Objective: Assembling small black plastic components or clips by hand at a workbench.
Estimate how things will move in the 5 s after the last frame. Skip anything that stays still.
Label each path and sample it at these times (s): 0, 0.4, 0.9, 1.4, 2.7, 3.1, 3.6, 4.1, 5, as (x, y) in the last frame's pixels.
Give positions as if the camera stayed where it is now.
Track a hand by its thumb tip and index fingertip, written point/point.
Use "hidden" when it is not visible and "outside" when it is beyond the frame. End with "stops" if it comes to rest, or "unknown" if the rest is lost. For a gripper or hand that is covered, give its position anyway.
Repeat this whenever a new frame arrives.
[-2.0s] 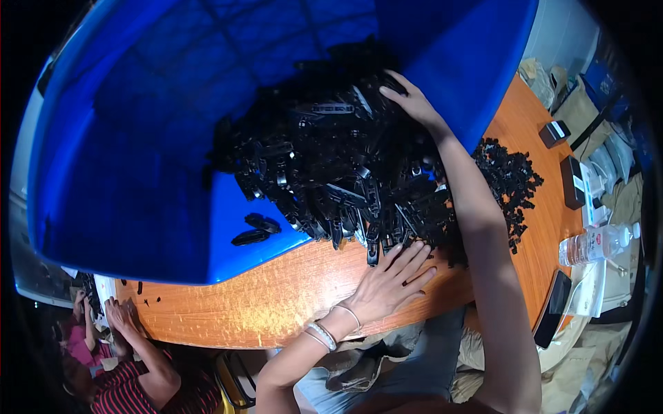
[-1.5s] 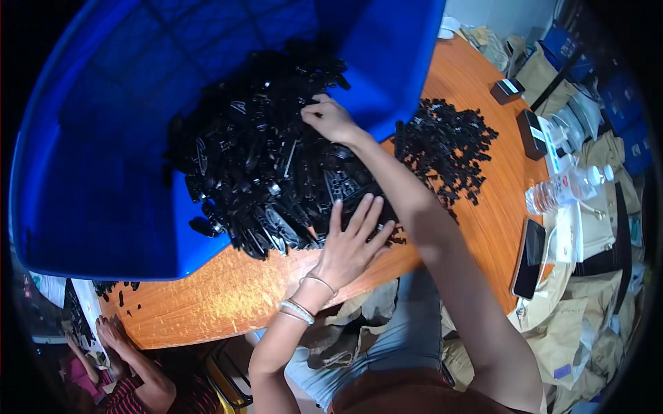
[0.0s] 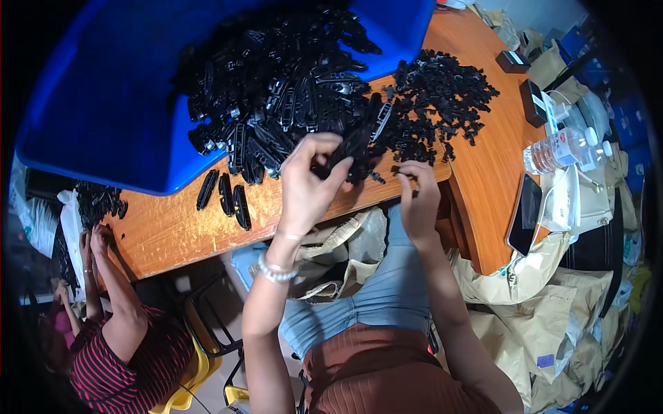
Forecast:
long black plastic clip: (347, 150) (349, 196) (341, 225) (344, 235) hidden hidden hidden hidden hidden
long black plastic clip: (241, 207) (241, 207) (241, 207) (241, 207) (331, 221) (331, 235) (339, 235) hidden hidden
small black plastic insert: (398, 170) (367, 203) (357, 216) hidden hidden hidden hidden hidden hidden
small black plastic insert: hidden hidden hidden hidden (368, 206) (348, 229) hidden hidden hidden
left hand: (345, 162)/(335, 149) (335, 217)/(334, 202) (347, 233)/(342, 215) (342, 243)/(345, 224) (330, 234)/(322, 217) (339, 247)/(335, 226) (339, 244)/(337, 230) (255, 170)/(263, 147) (338, 231)/(336, 209)
right hand: (404, 173)/(403, 171) (377, 205)/(372, 197) (373, 220)/(369, 215) (361, 243)/(354, 224) (379, 208)/(372, 196) (357, 229)/(352, 223) (352, 243)/(347, 226) (377, 191)/(375, 185) (368, 211)/(362, 205)

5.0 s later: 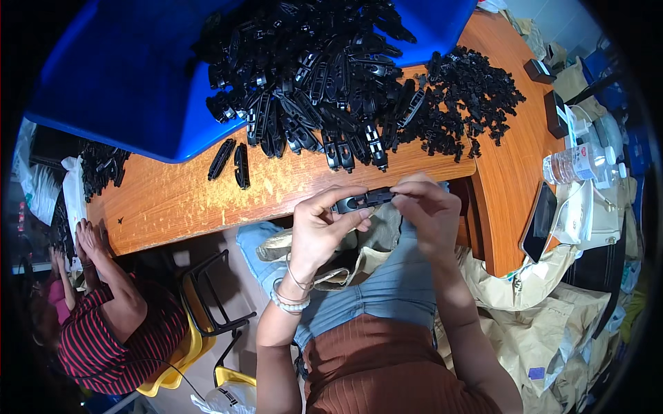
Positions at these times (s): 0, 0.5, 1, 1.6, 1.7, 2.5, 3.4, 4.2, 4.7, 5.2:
long black plastic clip: (363, 200) (372, 212) (367, 208) (362, 217) (362, 218) hidden hidden hidden hidden hidden
long black plastic clip: (241, 166) (241, 166) (241, 166) (241, 166) (241, 166) (263, 171) (337, 208) (352, 225) hidden hidden
long black plastic clip: (221, 158) (221, 158) (221, 158) (221, 158) (221, 158) (221, 158) (221, 158) (221, 158) (228, 158) (270, 170)
small black plastic insert: hidden hidden hidden hidden hidden (399, 146) (376, 201) hidden hidden hidden
left hand: (363, 214)/(363, 191) (369, 224)/(361, 188) (369, 217)/(357, 201) (363, 221)/(354, 212) (361, 220)/(355, 210) (269, 184)/(261, 183) (329, 217)/(320, 203) (350, 222)/(355, 214) (226, 167)/(216, 151) (274, 187)/(265, 168)
right hand: (398, 196)/(393, 189) (395, 206)/(390, 199) (393, 214)/(391, 198) (379, 221)/(374, 202) (379, 222)/(373, 203) (406, 155)/(406, 148) (391, 203)/(391, 193) (375, 230)/(368, 215) (409, 178)/(408, 170) (405, 168)/(405, 160)

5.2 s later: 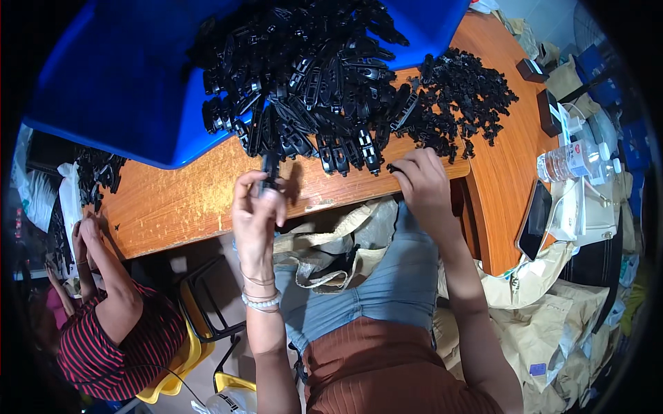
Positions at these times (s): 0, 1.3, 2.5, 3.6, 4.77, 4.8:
long black plastic clip: (269, 174) (376, 205) (388, 226) hidden hidden hidden
long black plastic clip: (369, 149) (369, 149) (369, 149) (351, 147) (368, 211) (369, 212)
small black plastic insert: (393, 168) (384, 207) hidden hidden hidden hidden
left hand: (272, 190)/(264, 172) (362, 217)/(358, 206) (382, 195)/(377, 188) (348, 162)/(338, 157) (370, 218)/(367, 207) (371, 219)/(368, 209)
right hand: (402, 171)/(402, 163) (395, 213)/(389, 204) (397, 232)/(392, 218) (407, 167)/(400, 154) (391, 216)/(387, 199) (389, 219)/(385, 201)

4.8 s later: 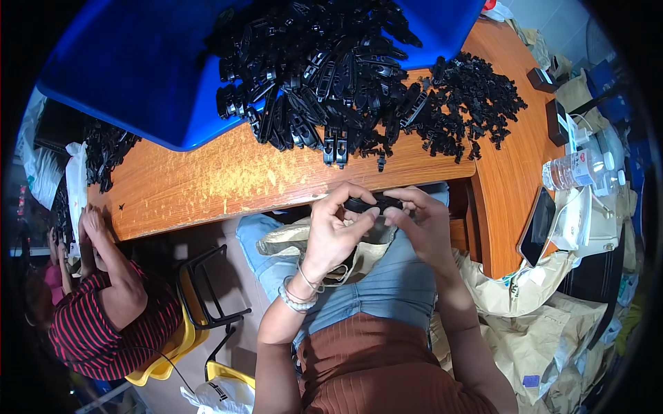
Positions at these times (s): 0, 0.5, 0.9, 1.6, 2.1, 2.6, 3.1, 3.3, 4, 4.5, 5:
woven beige sack: (352, 250) (352, 250) (352, 250) (352, 250) (352, 250) (352, 250) (332, 244) (349, 251) (334, 245) (350, 254) (357, 245)
long black plastic clip: hidden hidden (342, 109) (351, 183) (357, 206) (374, 214) hidden hidden hidden hidden hidden
small black plastic insert: hidden hidden (386, 151) (391, 172) (374, 202) hidden hidden hidden hidden hidden hidden
left hand: (373, 211)/(370, 201) (338, 127)/(353, 106) (344, 116)/(340, 102) (340, 185)/(345, 170) (362, 215)/(359, 197) (360, 217)/(362, 201) (333, 283)/(334, 279) (318, 287)/(320, 272) (341, 280)/(342, 265) (335, 235)/(330, 215) (351, 239)/(352, 229)
right hand: (391, 213)/(388, 195) (391, 186)/(389, 181) (391, 152)/(390, 142) (405, 169)/(401, 163) (382, 203)/(379, 195) (384, 221)/(382, 203) (378, 254)/(375, 247) (398, 265)/(390, 264) (381, 220)/(385, 224) (396, 198)/(396, 203) (382, 224)/(378, 223)

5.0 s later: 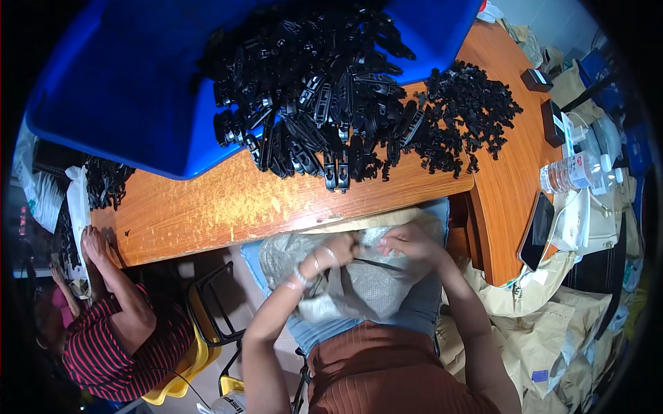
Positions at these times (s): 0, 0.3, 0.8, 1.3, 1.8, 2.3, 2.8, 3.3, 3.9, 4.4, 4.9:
woven beige sack: (352, 264) (337, 266) (336, 279) (336, 279) (336, 279) (326, 280) (334, 264) (336, 270) (330, 280) stops
long black plastic clip: hidden hidden (328, 155) (342, 226) (342, 239) hidden hidden hidden hidden hidden hidden
long black plastic clip: (343, 173) (343, 173) (343, 173) (343, 173) (343, 173) (343, 173) (343, 173) (343, 173) (343, 173) (319, 187) (332, 235)
small black plastic insert: hidden hidden (391, 171) (358, 219) hidden hidden hidden hidden hidden hidden hidden
left hand: (346, 253)/(345, 243) (371, 297)/(373, 295) (333, 161)/(317, 155) (346, 235)/(345, 215) (343, 246)/(338, 236) (341, 340)/(343, 307) (345, 266)/(351, 247) (292, 211)/(305, 199) (333, 193)/(322, 186) (323, 198)/(310, 196) (335, 246)/(331, 226)
right hand: (374, 239)/(370, 238) (376, 167)/(381, 167) (396, 174)/(396, 168) (371, 219)/(369, 213) (361, 247)/(355, 233) (371, 280)/(356, 252) (402, 190)/(401, 189) (376, 199)/(364, 196) (366, 168)/(363, 160) (381, 162)/(380, 156) (357, 226)/(356, 222)

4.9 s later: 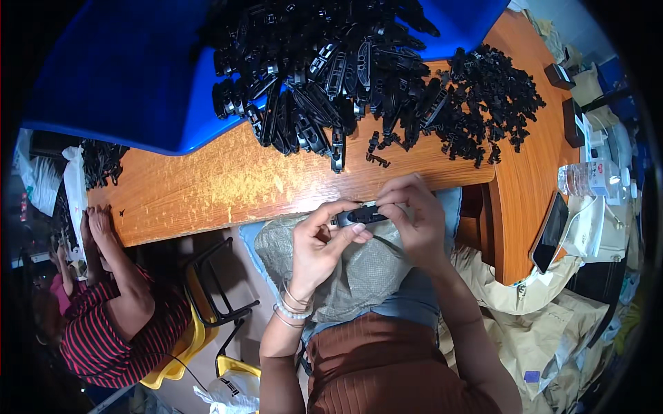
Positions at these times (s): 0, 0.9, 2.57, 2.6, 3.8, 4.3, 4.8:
long black plastic clip: (338, 151) (337, 147) (350, 237) (350, 237) hidden hidden hidden
long black plastic clip: hidden (303, 136) (303, 136) (303, 136) (345, 205) (361, 219) (366, 246)
left hand: (357, 227)/(356, 205) (344, 160)/(325, 161) (325, 169)/(314, 171) (323, 155)/(306, 158) (347, 213)/(338, 198) (363, 230)/(354, 202) (359, 255)/(353, 237)
right hand: (383, 209)/(383, 205) (385, 170)/(390, 160) (383, 219)/(373, 213) (386, 208)/(377, 200) (379, 202)/(371, 192) (386, 213)/(380, 205) (381, 252)/(375, 232)

